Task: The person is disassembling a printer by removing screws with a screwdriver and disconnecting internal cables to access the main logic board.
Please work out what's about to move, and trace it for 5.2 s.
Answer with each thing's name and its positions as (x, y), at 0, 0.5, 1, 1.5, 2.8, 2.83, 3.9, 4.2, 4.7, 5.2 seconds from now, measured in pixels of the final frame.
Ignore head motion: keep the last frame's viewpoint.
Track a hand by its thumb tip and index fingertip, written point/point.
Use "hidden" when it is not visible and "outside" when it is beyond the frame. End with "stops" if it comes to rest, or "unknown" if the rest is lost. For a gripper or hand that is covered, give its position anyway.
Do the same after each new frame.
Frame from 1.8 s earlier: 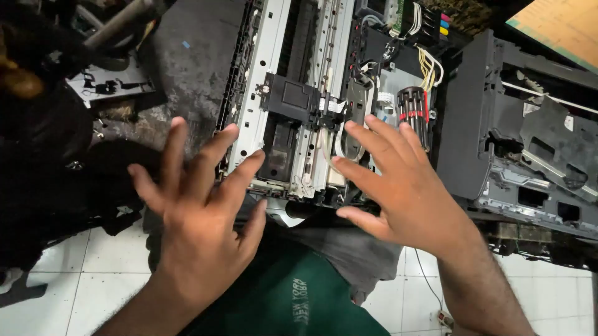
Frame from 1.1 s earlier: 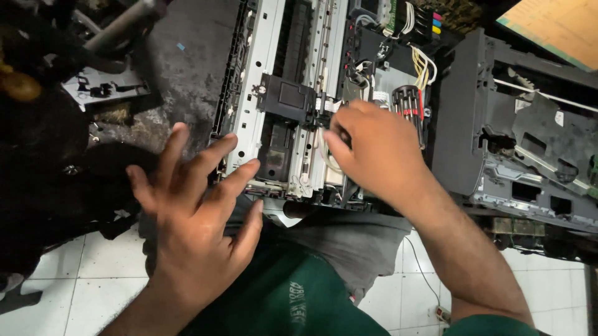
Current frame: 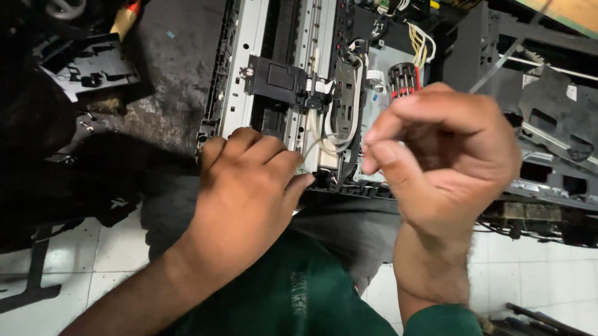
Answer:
black and red multi-bit screwdriver: (404, 84) (404, 84) (404, 84) (404, 84) (404, 84) (404, 84) (404, 84) (404, 84) (404, 84) (420, 95)
thin translucent encoder strip: (458, 101) (470, 140) (332, 236) (357, 220) (565, 28) (541, 25) (492, 54) (481, 56) (503, 66) (503, 66)
left hand: (308, 181)/(293, 175) (295, 175)/(279, 175) (289, 171)/(274, 173) (312, 156)/(298, 174) (346, 209)/(341, 210) (342, 208)/(337, 208) (331, 196)/(326, 196) (331, 197)/(326, 199) (324, 193)/(319, 193) (323, 200)/(320, 203)
right hand: (377, 133)/(402, 109) (409, 162)/(479, 101) (360, 179)/(363, 153) (341, 224)/(342, 203) (441, 15)/(427, 25) (433, 17)/(422, 24) (406, 67)/(410, 74) (398, 74)/(407, 69) (432, 70)/(443, 56) (413, 98)/(438, 73)

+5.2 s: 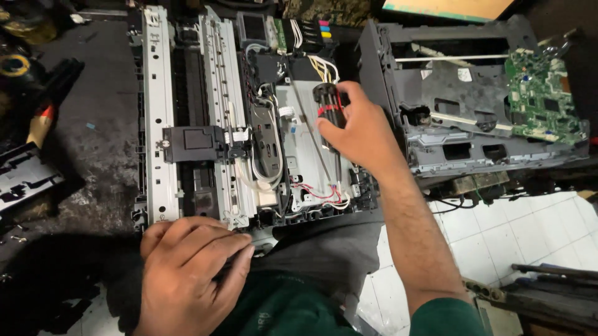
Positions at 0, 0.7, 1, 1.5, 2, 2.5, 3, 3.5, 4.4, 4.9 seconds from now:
black and red multi-bit screwdriver: (330, 114) (348, 160) (354, 150) (339, 155) (326, 153) (322, 162) (341, 155) (364, 160) (367, 205) (283, 211)
left hand: (253, 239)/(249, 243) (344, 185)/(318, 119) (343, 204)/(318, 135) (333, 212)/(320, 142) (323, 210)/(320, 149) (319, 210)/(306, 157) (304, 284)/(299, 186) (300, 254)/(302, 244) (295, 214)/(280, 167) (306, 238)/(330, 192)
right hand: (318, 121)/(335, 93) (341, 174)/(354, 109) (365, 159)/(337, 123) (353, 163)/(320, 115) (350, 166)/(357, 112) (340, 157)/(340, 146) (366, 140)/(347, 123) (375, 159)/(361, 136) (418, 174)/(375, 183) (320, 225)/(329, 192)

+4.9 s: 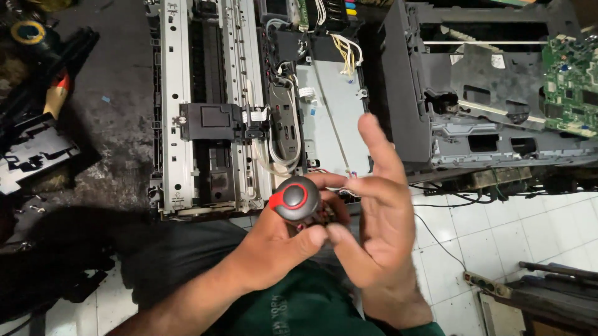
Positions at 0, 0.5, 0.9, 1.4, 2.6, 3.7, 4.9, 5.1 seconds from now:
black and red multi-bit screwdriver: (299, 203) (311, 228) (303, 219) (297, 195) (159, 129) (277, 125) (454, 192) (457, 182)
left hand: (321, 231)/(347, 184) (288, 207)/(335, 264) (282, 194)/(336, 226) (290, 210)/(326, 198) (162, 127)/(182, 102) (271, 183)/(275, 95) (378, 260)/(354, 264) (355, 254)/(342, 262)
right hand: (336, 218)/(348, 184) (328, 219)/(310, 171) (315, 207)/(313, 169) (317, 224)/(324, 207) (325, 198)/(324, 192) (246, 145)/(263, 96) (467, 207)/(431, 187) (460, 194)/(424, 175)

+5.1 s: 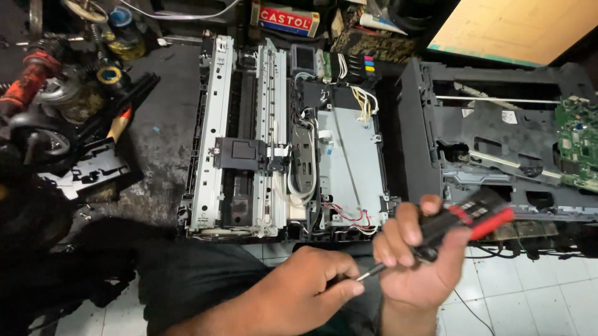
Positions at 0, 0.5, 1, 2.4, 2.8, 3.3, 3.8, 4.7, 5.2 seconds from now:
black and red multi-bit screwdriver: (460, 224) (395, 195) (445, 188) (420, 224) (457, 248) (446, 271) (410, 265) (407, 290) (410, 236)
thin translucent encoder strip: (346, 157) (346, 157) (346, 157) (346, 157) (346, 157) (346, 157) (346, 157) (351, 168) (346, 141)
open printer chassis: (288, 143) (288, 143) (288, 143) (288, 143) (288, 143) (289, 143) (289, 143) (280, 175) (279, 157)
left hand: (361, 287)/(348, 294) (329, 276)/(306, 297) (227, 286)/(238, 298) (332, 284)/(307, 302) (313, 316)/(316, 295) (212, 121)/(194, 108) (213, 101)/(189, 116) (193, 156)/(174, 183) (188, 142)/(186, 169)
right hand: (460, 235)/(428, 215) (409, 202)/(371, 178) (462, 199)/(430, 174) (503, 245)/(409, 191) (482, 242)/(441, 212) (432, 256)/(423, 224) (385, 264)/(407, 216) (385, 285)/(406, 236) (398, 225)/(408, 189)

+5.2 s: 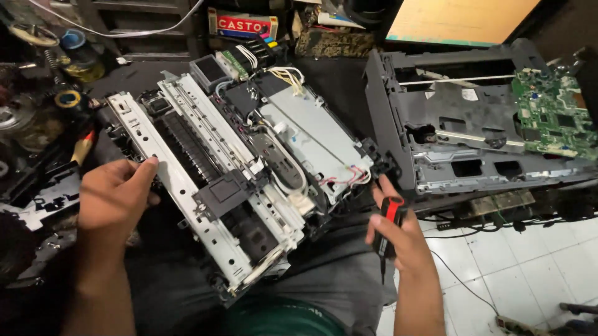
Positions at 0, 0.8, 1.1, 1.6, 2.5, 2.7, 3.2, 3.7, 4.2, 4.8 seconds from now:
black and red multi-bit screwdriver: (389, 225) (357, 250) (370, 236) (378, 230) (387, 266) (389, 267) (395, 255) (434, 254) (382, 195) (166, 131)
thin translucent encoder strip: (313, 138) (307, 134) (309, 131) (306, 116) (292, 111) (292, 107) (289, 101) (277, 100) (264, 104) (264, 104)
open printer chassis: (252, 163) (251, 166) (252, 159) (251, 154) (262, 160) (267, 164) (274, 158) (259, 155) (247, 161) (247, 161)
left hand: (151, 159)/(154, 187) (164, 198)/(163, 169) (170, 190)/(162, 172) (188, 195)/(176, 194) (255, 220)/(230, 243) (259, 221)/(232, 235) (274, 216)/(270, 233) (298, 210)/(291, 231) (288, 291)/(299, 232) (169, 215)/(174, 206)
right hand: (375, 215)/(383, 179) (336, 250)/(351, 201) (355, 231)/(355, 187) (362, 225)/(365, 185) (376, 272)/(369, 257) (375, 274)/(368, 250) (381, 247)/(378, 252) (424, 243)/(428, 207) (424, 170)/(386, 132) (63, 160)/(56, 114)

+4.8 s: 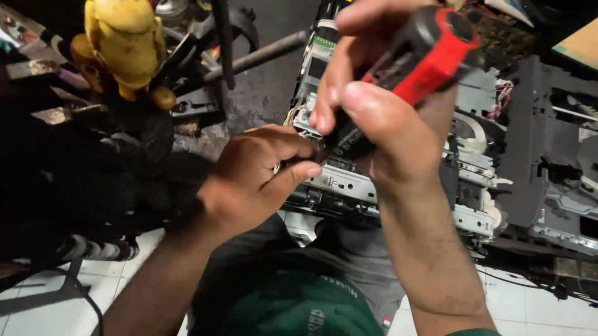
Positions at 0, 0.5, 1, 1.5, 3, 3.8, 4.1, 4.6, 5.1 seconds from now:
black and red multi-bit screwdriver: (402, 84) (356, 97) (352, 129) (357, 120) (364, 108) (340, 143) (358, 120) (340, 101) (348, 120)
left hand: (320, 167)/(319, 157) (312, 169)/(306, 157) (318, 191)/(291, 162) (347, 159)/(320, 161) (378, 147)/(361, 126) (352, 180)/(356, 125) (359, 168)/(354, 122) (346, 147)/(332, 99) (375, 167)/(359, 111)
right hand: (347, 86)/(347, 26) (285, 112)/(283, 60) (298, 166)/(306, 140) (319, 161)/(308, 116) (330, 178)/(330, 23) (404, 161)/(301, 134) (330, 178)/(354, 38) (320, 158)/(357, 25) (347, 207)/(334, 44)

